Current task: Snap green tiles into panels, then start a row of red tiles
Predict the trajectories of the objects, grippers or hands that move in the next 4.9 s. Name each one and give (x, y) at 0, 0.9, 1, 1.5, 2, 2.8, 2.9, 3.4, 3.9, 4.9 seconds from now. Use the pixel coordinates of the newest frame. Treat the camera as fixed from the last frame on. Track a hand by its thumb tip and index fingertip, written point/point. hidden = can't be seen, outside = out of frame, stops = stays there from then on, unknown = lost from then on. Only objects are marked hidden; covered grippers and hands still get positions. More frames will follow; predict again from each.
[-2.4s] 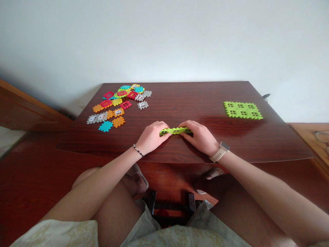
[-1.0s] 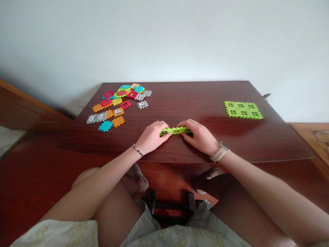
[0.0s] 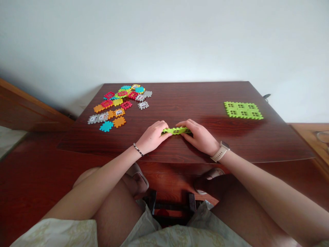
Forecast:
left hand: (170, 133)/(168, 134) (165, 130)/(166, 127) (165, 130)/(166, 127) (165, 129)/(165, 125) (165, 129)/(166, 126) (162, 128)/(164, 125) (163, 128)/(165, 125) (161, 127)/(164, 124) (163, 131)/(165, 120) (166, 131)/(173, 130)
right hand: (184, 133)/(176, 128) (186, 131)/(180, 122) (186, 131)/(180, 122) (187, 130)/(181, 119) (187, 129)/(182, 119) (189, 127)/(184, 118) (189, 127)/(184, 118) (191, 125)/(185, 117) (189, 129)/(183, 119) (185, 130)/(177, 126)

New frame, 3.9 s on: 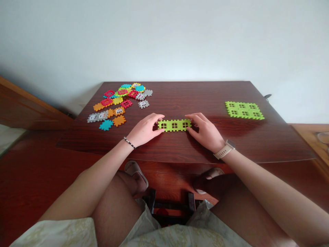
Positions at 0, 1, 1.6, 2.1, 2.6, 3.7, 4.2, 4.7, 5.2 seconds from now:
red tile: (122, 92) (122, 92) (122, 92) hidden hidden (137, 112) (130, 100) (130, 104) (130, 104)
left hand: (163, 129)/(165, 119) (166, 129)/(173, 129) (158, 117)/(161, 112) (131, 93)/(128, 89) (126, 87)/(125, 86) (142, 116)/(138, 110) (135, 103)/(132, 101) (128, 95)/(125, 93) (125, 98)/(123, 95)
right hand: (189, 127)/(184, 118) (185, 129)/(178, 125) (186, 129)/(178, 124) (186, 128)/(178, 123) (188, 125)/(180, 120) (188, 129)/(179, 124) (188, 128)/(179, 124) (186, 126)/(177, 121) (184, 126)/(176, 121)

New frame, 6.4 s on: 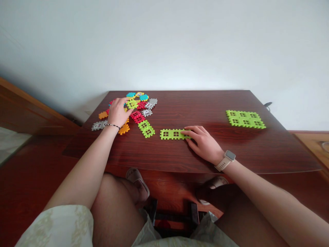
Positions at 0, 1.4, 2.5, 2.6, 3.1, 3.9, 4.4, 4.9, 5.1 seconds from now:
green window tile: (132, 104) (165, 140) (169, 142) (169, 142) (171, 143) stops
left hand: (132, 109)/(130, 101) (168, 146)/(164, 135) (165, 150)/(170, 140) (166, 150)/(170, 140) (168, 150)/(173, 144) (167, 146)/(170, 139) (166, 142)/(169, 142) stops

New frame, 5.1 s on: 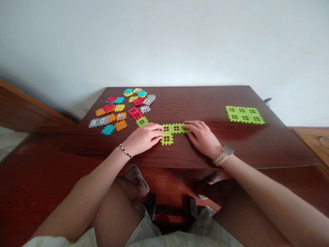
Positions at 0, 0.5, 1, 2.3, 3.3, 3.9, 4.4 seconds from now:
left hand: (161, 136)/(166, 137) (162, 136)/(168, 137) (162, 136)/(168, 137) (156, 133)/(167, 134) (159, 134)/(168, 137) (160, 136)/(171, 137) (160, 135)/(172, 136)

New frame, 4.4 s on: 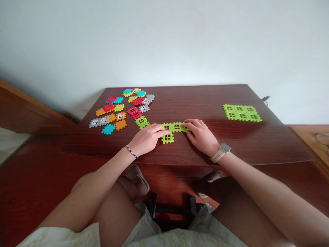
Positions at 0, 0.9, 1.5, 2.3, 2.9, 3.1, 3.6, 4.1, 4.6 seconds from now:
left hand: (158, 133)/(171, 134) (159, 132)/(167, 120) (168, 135)/(170, 123) (166, 134)/(170, 123) (167, 134)/(170, 124) (167, 134)/(171, 124) (161, 128)/(164, 118) (144, 124)/(143, 117) (143, 124)/(142, 117)

